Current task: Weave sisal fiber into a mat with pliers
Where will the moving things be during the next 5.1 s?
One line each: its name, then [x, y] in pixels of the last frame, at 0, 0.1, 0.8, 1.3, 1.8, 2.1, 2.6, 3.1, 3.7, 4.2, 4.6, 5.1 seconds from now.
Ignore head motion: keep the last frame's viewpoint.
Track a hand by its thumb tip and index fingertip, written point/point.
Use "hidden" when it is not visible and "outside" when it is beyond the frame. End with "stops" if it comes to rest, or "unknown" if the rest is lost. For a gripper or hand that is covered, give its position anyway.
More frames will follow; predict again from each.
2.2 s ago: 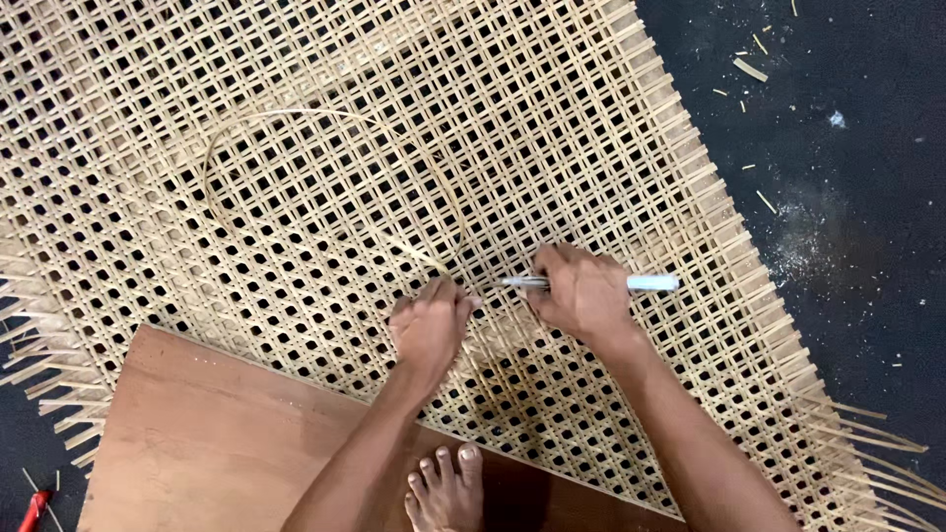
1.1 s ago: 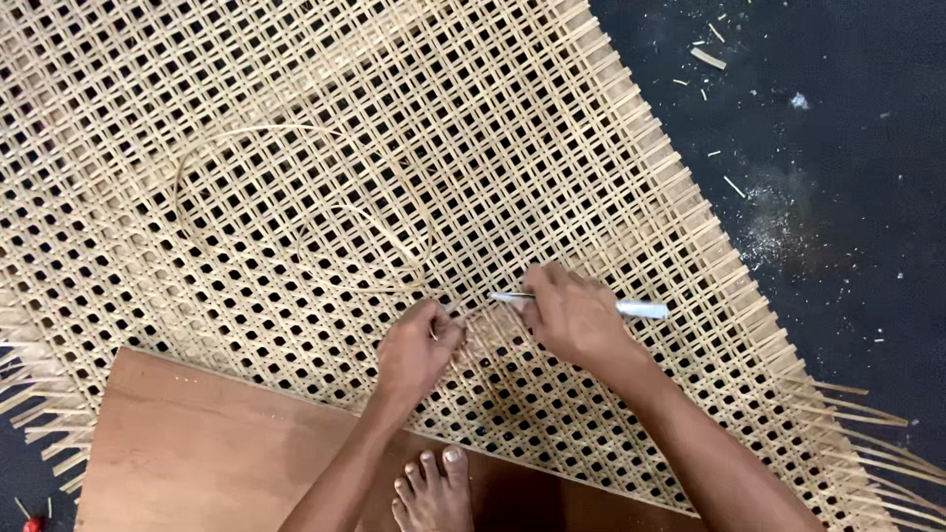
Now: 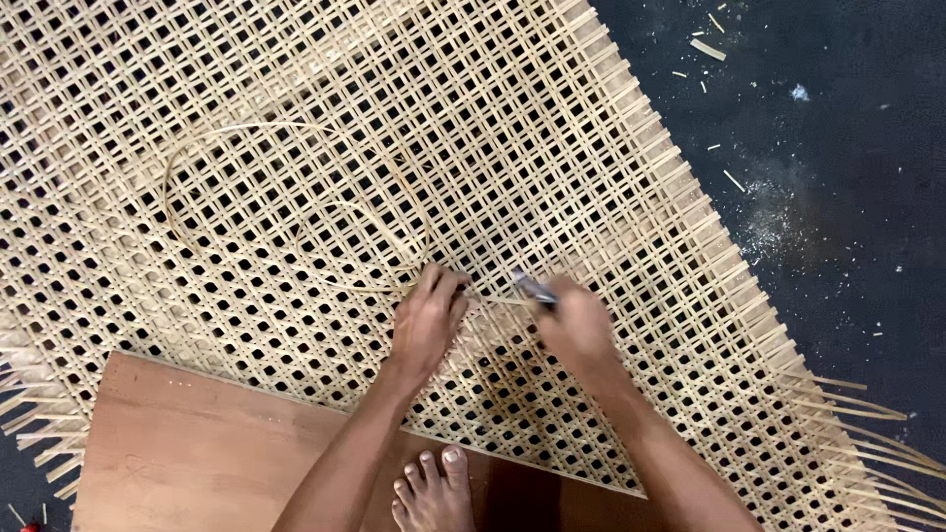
silver metal knife: [553, 301] [602, 310] [629, 326] [898, 407] [837, 382] [555, 341] [595, 289] [598, 287] [587, 324] [628, 313] [636, 317] [624, 295]
thin tan weaving strand: [476, 300] [489, 300] [518, 304] [636, 330] [581, 365] [462, 344] [454, 314] [458, 309] [516, 308] [520, 306] [529, 312] [505, 302]
left hand: [465, 302]/[469, 287] [457, 303]/[458, 293] [432, 326]/[394, 262] [451, 328]/[443, 305] [536, 383]/[495, 395] [502, 351]/[485, 342] [485, 338]/[476, 360] [478, 326]/[476, 342] [521, 343]/[542, 319] [533, 342]/[536, 331] [537, 331]/[550, 323] [520, 335]/[514, 323]
right hand: [531, 307]/[539, 310] [569, 316]/[583, 330] [588, 323]/[589, 327] [847, 389]/[850, 387] [795, 370]/[778, 335] [513, 322]/[522, 340] [545, 293]/[552, 299] [549, 291]/[549, 295] [567, 329]/[552, 326] [577, 310]/[587, 304] [593, 302]/[592, 301] [582, 294]/[570, 307]

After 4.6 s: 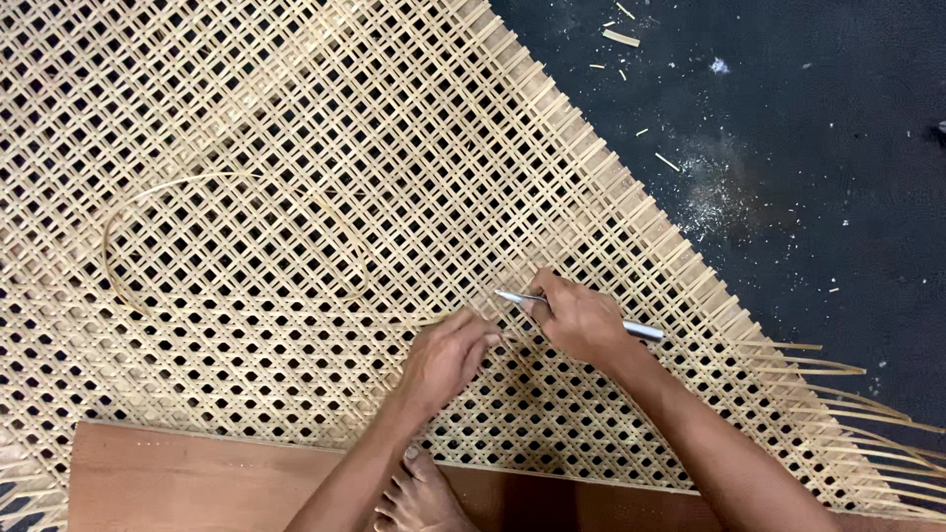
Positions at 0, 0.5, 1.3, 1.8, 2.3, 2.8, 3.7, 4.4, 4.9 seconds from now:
silver metal knife: [579, 313] [565, 293] [534, 317] [604, 319] [617, 329] [589, 282] [671, 313] [864, 374] [756, 330]
thin tan weaving strand: [476, 324] [452, 317] [461, 314] [489, 313] [478, 331] [479, 323] [515, 319] [616, 329] [600, 359]
left hand: [486, 341]/[498, 331] [471, 347]/[464, 336] [487, 342]/[466, 320] [387, 354]/[365, 340] [495, 359]/[492, 367] [499, 336]/[496, 357] [406, 352]/[405, 350] [452, 313]/[452, 304] [569, 386]/[520, 387]
right hand: [536, 305]/[537, 303] [524, 299]/[517, 312] [509, 303]/[500, 303] [580, 310]/[566, 301] [560, 325]/[570, 310] [540, 302]/[530, 304] [628, 296]/[625, 315] [799, 338]/[816, 355] [714, 334]/[700, 320]

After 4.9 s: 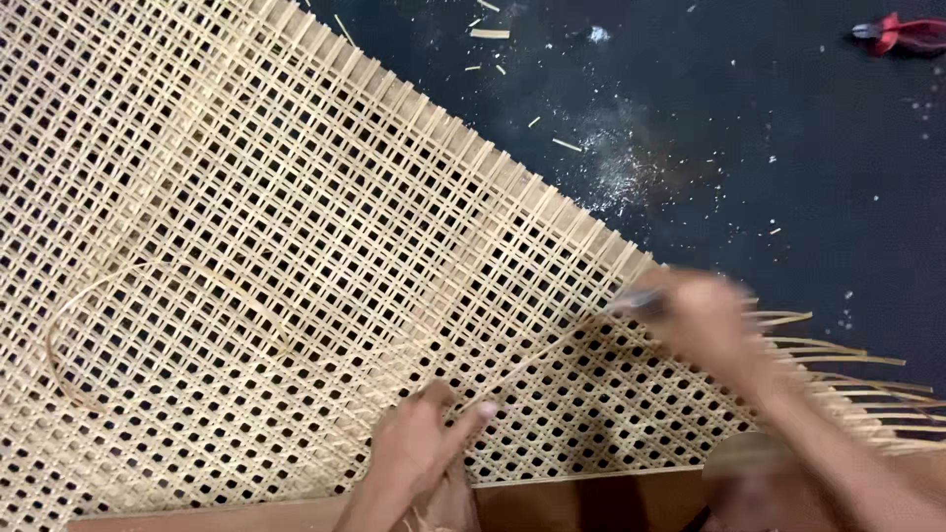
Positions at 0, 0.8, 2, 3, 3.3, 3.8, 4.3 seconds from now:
silver metal knife: [673, 300] [543, 309] [532, 335] [579, 303] [539, 327] [604, 335] [571, 285]
thin tan weaving strand: [525, 364] [449, 369] [448, 347] [481, 328] [456, 354] [545, 340] [494, 340]
left hand: [491, 401]/[457, 407] [462, 369]/[456, 390] [483, 365]/[482, 363] [486, 328]/[475, 342] [446, 407]/[450, 392] [556, 355]/[547, 343] [499, 356]/[493, 336]
right hand: [635, 312]/[619, 301] [486, 323]/[495, 324] [502, 354]/[500, 342] [527, 313]/[543, 302] [526, 325]/[506, 322] [568, 338]/[575, 340] [530, 317]/[532, 319]

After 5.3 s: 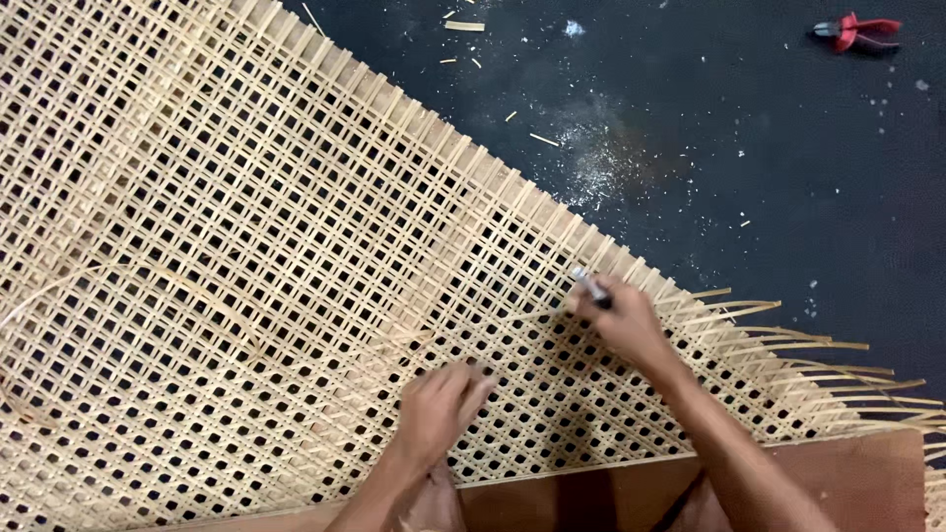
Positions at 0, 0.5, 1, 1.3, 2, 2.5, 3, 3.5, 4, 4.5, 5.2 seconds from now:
silver metal knife: [606, 301] [576, 317] [814, 289] [676, 308] [580, 279] [580, 305] [607, 310] [608, 259] [595, 306] [657, 314] [665, 308]
thin tan weaving strand: [495, 322] [463, 328] [625, 294] [572, 333] [516, 340] [524, 318] [561, 323] [535, 322] [543, 314] [561, 305] [599, 322]
left hand: [495, 383]/[485, 382] [440, 326]/[436, 340] [536, 325]/[545, 296] [555, 364]/[528, 350] [512, 361]/[519, 390] [514, 335]/[509, 355] [549, 338]/[546, 342] [550, 340]/[538, 317] [556, 351]/[539, 317] [522, 333]/[516, 295] [597, 338]/[597, 357]
right hand: [573, 302]/[569, 306] [554, 315]/[554, 326] [792, 282]/[771, 265] [669, 309]/[624, 295] [546, 304]/[542, 303] [548, 310]/[540, 292] [585, 322]/[583, 322] [567, 288]/[569, 287] [558, 312]/[568, 303] [653, 313]/[622, 316] [637, 315]/[617, 302]

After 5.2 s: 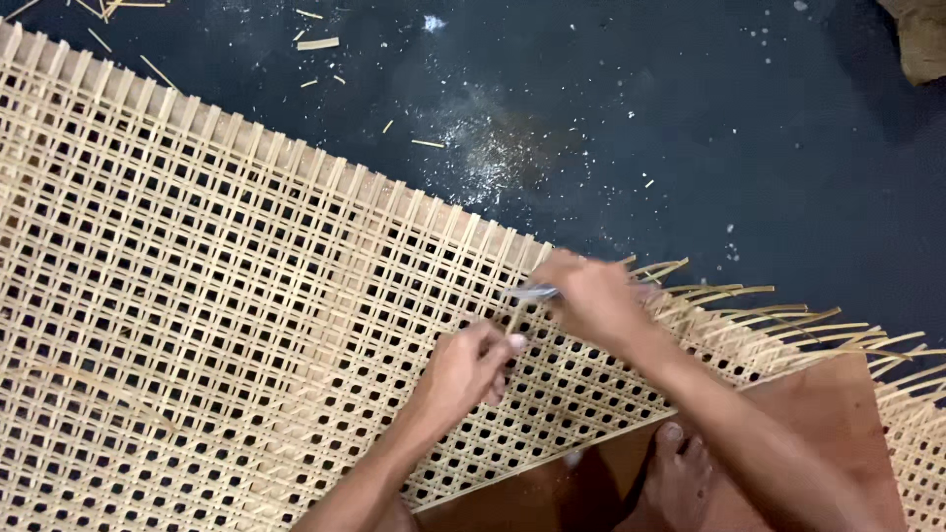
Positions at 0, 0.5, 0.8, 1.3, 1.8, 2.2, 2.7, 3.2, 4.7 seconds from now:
silver metal knife: [579, 293] [540, 310] [541, 309] [583, 284] [580, 270] [548, 296] [718, 264] [655, 325] [575, 251]
thin tan weaving strand: [513, 322] [487, 327] [483, 323] [479, 330] [497, 313] [505, 310] [565, 289] [597, 338] [516, 317]
left hand: [506, 343]/[512, 361] [497, 350]/[507, 370] [486, 340]/[498, 361] [479, 357]/[490, 374] [495, 335]/[500, 357] [529, 347]/[512, 348] [454, 314]/[455, 300] [593, 355]/[592, 373] [519, 344]/[530, 357]
right hand: [554, 305]/[532, 296] [503, 318]/[503, 305] [508, 316]/[504, 312] [529, 292]/[537, 293] [523, 297]/[538, 273] [518, 301]/[529, 296] [682, 273]/[692, 273] [628, 353]/[643, 359] [532, 279]/[543, 286]

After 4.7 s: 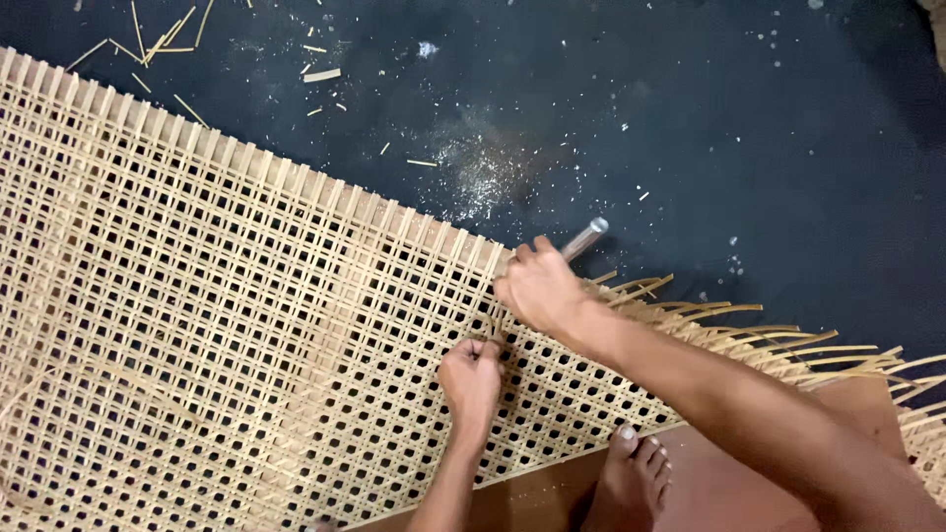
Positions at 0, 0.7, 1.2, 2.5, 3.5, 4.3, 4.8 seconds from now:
silver metal knife: [556, 262] [561, 258] [592, 260] [681, 266] [575, 303] [537, 285] [523, 275]
thin tan weaving strand: [495, 325] [496, 324] [497, 321] [579, 270] [580, 266] [566, 237] [553, 231]
left hand: [497, 351]/[507, 364] [492, 356]/[501, 366] [502, 354]/[507, 367] [480, 298]/[490, 290] [490, 320]/[509, 300] [463, 281]/[483, 275] [456, 274]/[473, 274]
right hand: [513, 289]/[525, 295] [516, 285]/[527, 289] [542, 282]/[545, 286] [643, 259]/[641, 226] [566, 324]/[549, 309] [543, 301]/[515, 281] [530, 295]/[502, 287]

